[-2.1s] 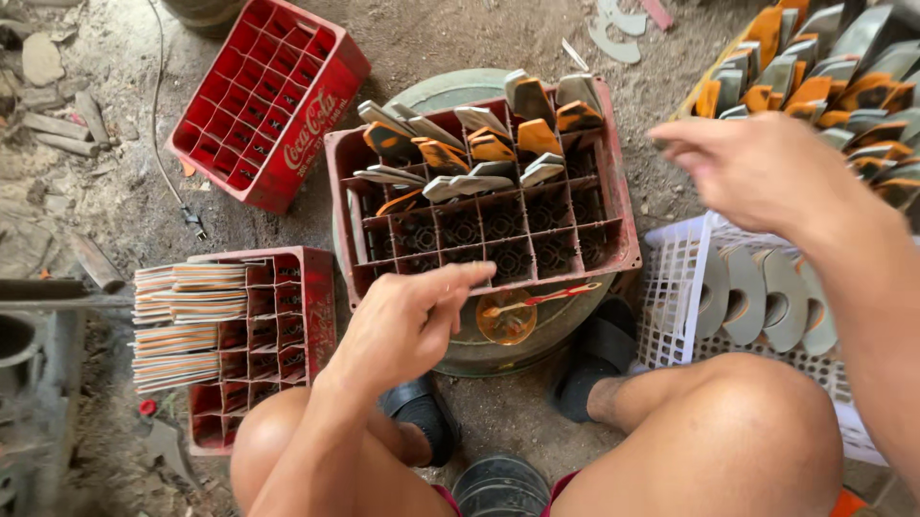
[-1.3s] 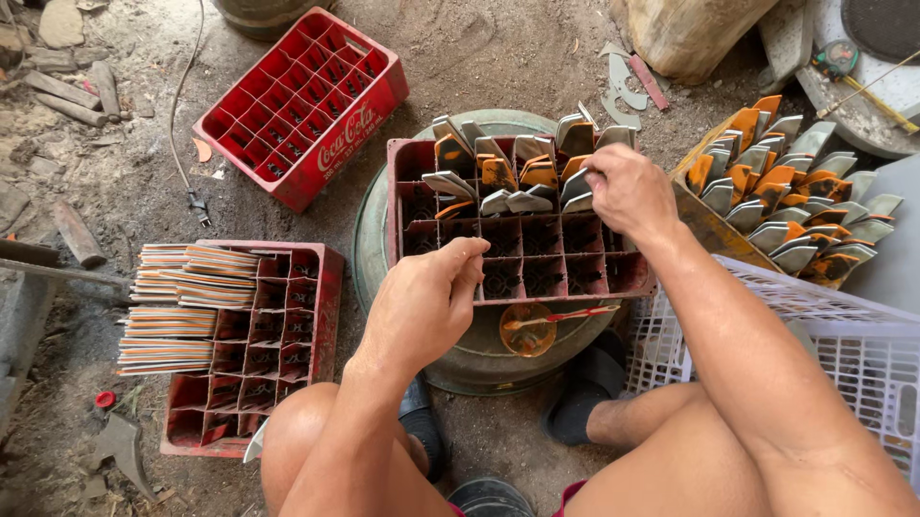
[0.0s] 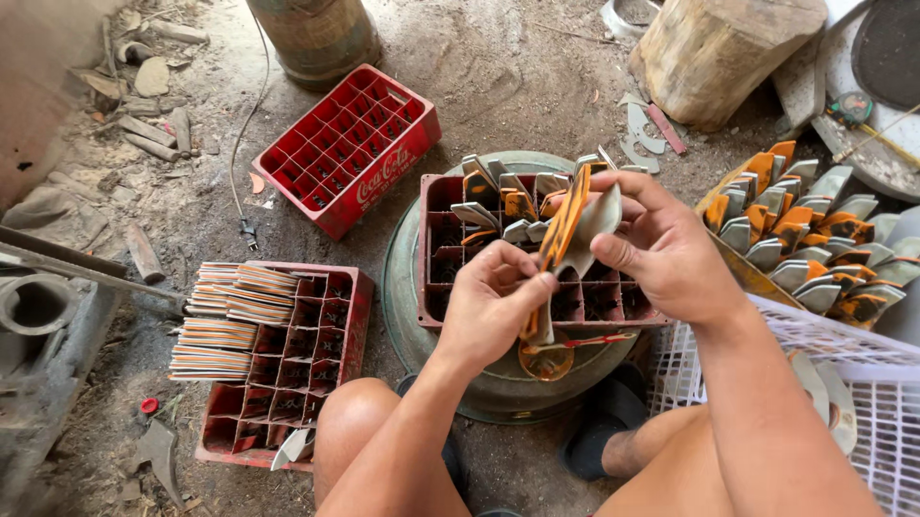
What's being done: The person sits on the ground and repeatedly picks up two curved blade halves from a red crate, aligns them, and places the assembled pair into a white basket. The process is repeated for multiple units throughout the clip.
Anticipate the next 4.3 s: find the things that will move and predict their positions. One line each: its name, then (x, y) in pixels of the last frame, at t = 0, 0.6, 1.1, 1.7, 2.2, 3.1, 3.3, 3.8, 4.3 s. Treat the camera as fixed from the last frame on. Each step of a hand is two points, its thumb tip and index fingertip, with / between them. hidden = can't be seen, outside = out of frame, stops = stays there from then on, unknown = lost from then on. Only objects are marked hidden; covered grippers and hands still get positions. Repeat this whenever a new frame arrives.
grey and orange layered curved blade: (572, 237) (582, 218) (585, 215) (574, 232) (567, 240) (573, 248) (569, 247) (564, 246) (562, 255)
left hand: (549, 274)/(535, 270) (551, 254)/(541, 222) (558, 257)/(552, 228) (562, 264)/(554, 237) (555, 270)/(552, 244) (558, 274)/(574, 277) (554, 272)/(568, 274) (546, 270)/(562, 269) (545, 274)/(557, 271)
right hand: (602, 234)/(590, 173) (607, 220)/(591, 174) (587, 214)/(573, 168) (570, 223)/(562, 175) (567, 255)/(579, 139) (556, 260)/(558, 152) (556, 260)/(562, 147) (546, 255)/(534, 184) (544, 216)/(528, 197)

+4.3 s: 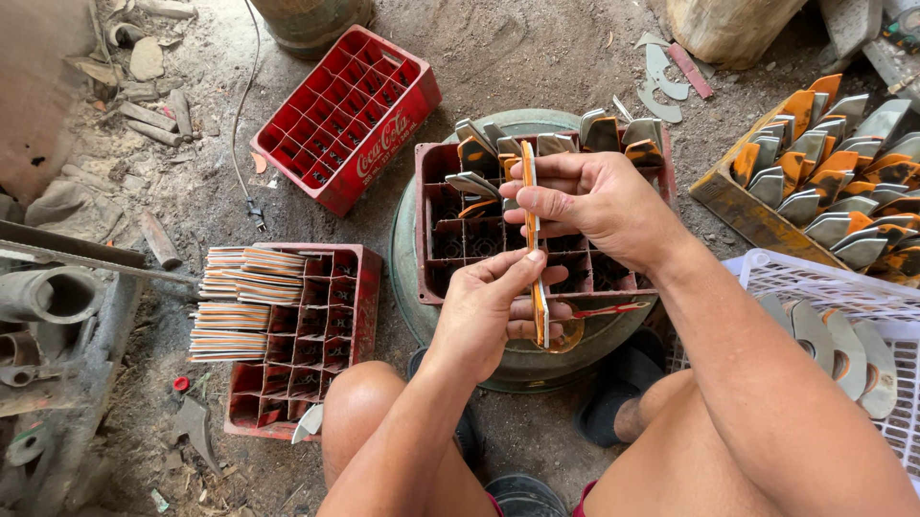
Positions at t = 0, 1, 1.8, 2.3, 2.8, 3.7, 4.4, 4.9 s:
grey and orange layered curved blade: (535, 240) (565, 265) (560, 236) (658, 187) (765, 160) (607, 235) (524, 220) (516, 232)
grey curved blade half: hidden hidden hidden (573, 179) (603, 178) (556, 222) (497, 230) (500, 233)
left hand: (533, 254)/(549, 250) (551, 266)/(570, 322) (541, 236)/(560, 291) (591, 180)/(609, 228) (591, 179)/(588, 176) (555, 253)/(545, 233) (504, 252)/(491, 213) (507, 253)/(494, 214)
right hand: (527, 194)/(512, 173) (578, 95)/(565, 186) (665, 88)/(550, 147) (684, 109)/(655, 126) (720, 125)/(754, 127) (556, 216)/(528, 170) (526, 161)/(496, 146) (507, 192)/(486, 170)

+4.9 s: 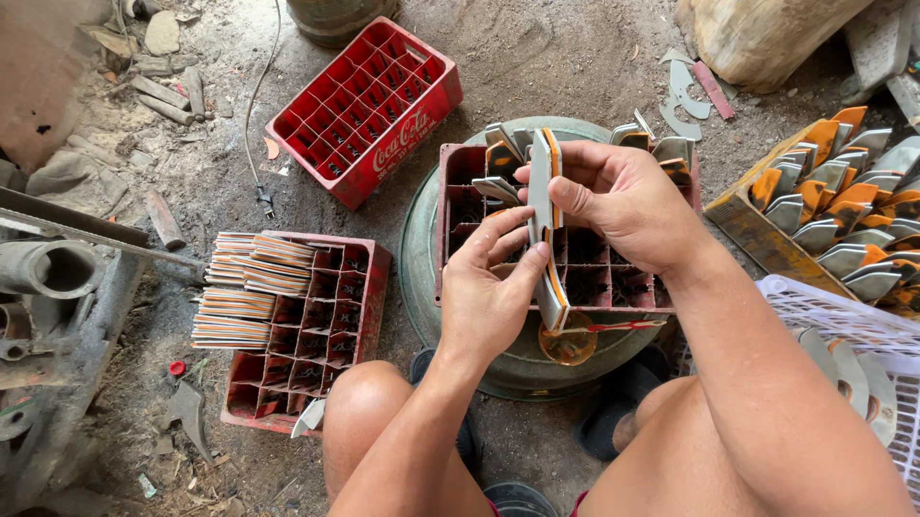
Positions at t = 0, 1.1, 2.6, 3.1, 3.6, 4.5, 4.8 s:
grey and orange layered curved blade: (556, 227) (561, 235) (565, 239) (582, 258) (614, 251) (504, 208) (514, 209)
grey curved blade half: (542, 227) (555, 234) (559, 238) (577, 258) (607, 246) (492, 206) (506, 208)
left hand: (545, 248)/(534, 207) (553, 250)/(546, 219) (534, 228)/(569, 275) (565, 251)/(582, 307) (581, 241)/(590, 302) (524, 216)/(534, 275) (518, 209)/(535, 265)
right hand: (554, 185)/(530, 162) (547, 230)/(549, 122) (582, 166)/(557, 163) (612, 111)/(589, 190) (723, 90)/(642, 184) (585, 258)/(552, 249) (587, 241)/(575, 232)

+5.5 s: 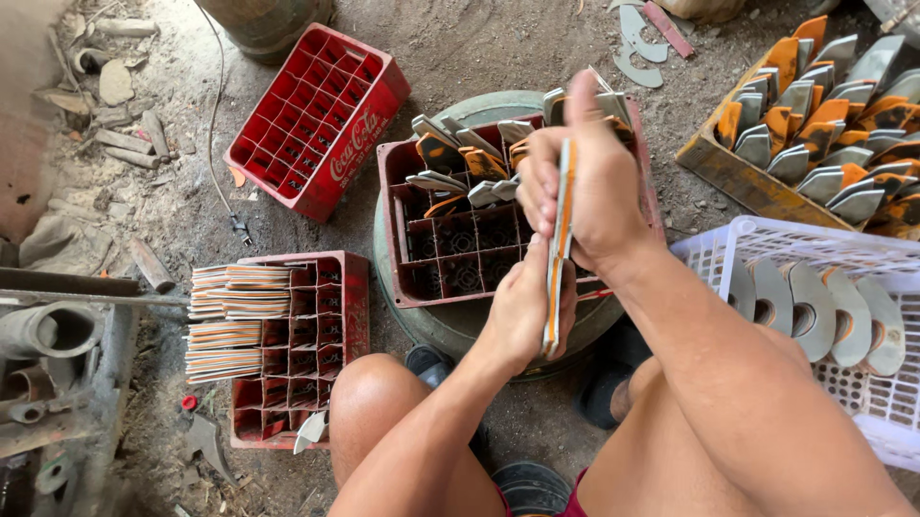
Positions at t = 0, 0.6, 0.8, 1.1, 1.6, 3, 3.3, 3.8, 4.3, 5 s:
grey and orange layered curved blade: (561, 244) (578, 225) (581, 219) (720, 119) (893, 327) (794, 321) stops
grey curved blade half: (553, 244) (559, 228) (549, 223) (608, 122) (889, 323) hidden hidden hidden hidden hidden
left hand: (536, 231)/(562, 295) (524, 217)/(556, 265) (513, 209)/(549, 239) (578, 243)/(590, 260) (475, 295)/(467, 302) (441, 294)/(427, 297) (440, 297)/(426, 299) (443, 298)/(430, 299) (451, 300)/(436, 300) (451, 305)/(432, 306)
right hand: (580, 80)/(558, 185) (628, 95)/(562, 151) (596, 137)/(558, 145) (653, 170)/(663, 91) (895, 336)/outside (791, 332)/(816, 318) (786, 333)/(816, 318) (788, 336)/(813, 328) stops

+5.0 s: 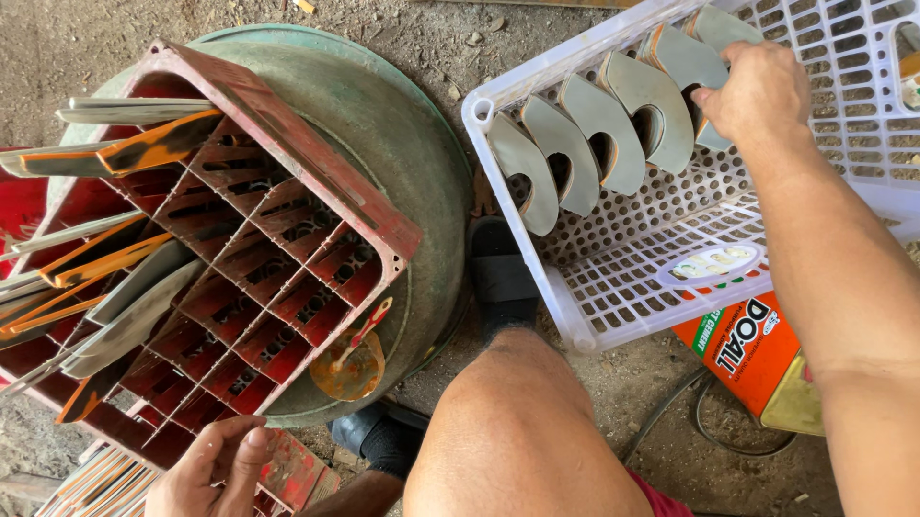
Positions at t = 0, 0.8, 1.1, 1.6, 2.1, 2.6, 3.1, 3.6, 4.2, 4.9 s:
grey and orange layered curved blade: (693, 68) (622, 216) (545, 376) hidden hidden hidden hidden hidden hidden hidden
grey curved blade half: hidden (255, 225) (255, 225) (262, 172) (27, 239) (75, 341) (78, 332) (69, 334) (78, 335) (88, 348)
orange and black curved blade half: hidden (137, 260) (137, 260) (137, 260) (137, 260) (137, 260) (137, 274) outside outside outside
left hand: (263, 425)/(256, 428) outside/(224, 488) outside outside outside outside outside outside outside outside
right hand: (695, 100)/(728, 60) (531, 99)/(545, 67) (226, 284)/(221, 238) (149, 280)/(137, 262) outside (47, 362)/(26, 322) (145, 297)/(139, 269) outside outside outside

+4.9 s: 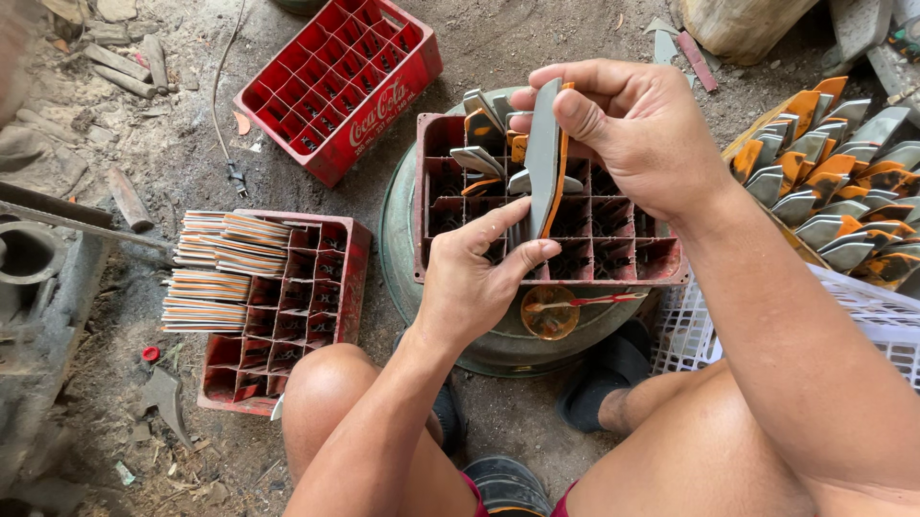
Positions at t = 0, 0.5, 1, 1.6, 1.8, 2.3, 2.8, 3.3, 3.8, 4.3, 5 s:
grey curved blade half: (542, 158) (523, 169) (554, 197) (533, 210) (532, 213) (545, 218) (544, 210) (540, 209) (551, 209) (542, 244) (398, 183)
orange and black curved blade half: (558, 165) (543, 181) (552, 196) (526, 211) (533, 214) (533, 220) (536, 211) (547, 210) (546, 211) (550, 246) (384, 213)
left hand: (554, 246)/(539, 197) (521, 229)/(543, 211) (540, 232)/(553, 216) (525, 219)/(556, 216) (528, 221)/(559, 217) (537, 228)/(567, 234) (535, 229)/(553, 233) (545, 239)/(556, 231) (495, 208)/(546, 244) (528, 225)/(549, 287) (380, 182)/(429, 177)
right hand: (564, 102)/(534, 82) (573, 97)/(562, 78) (552, 144)/(541, 90) (524, 207)/(514, 79) (530, 212)/(520, 82) (532, 216)/(516, 104) (528, 169)/(507, 143) (531, 166)/(513, 143) (535, 167)/(514, 148) (561, 79)/(554, 168) (573, 192)/(576, 177)

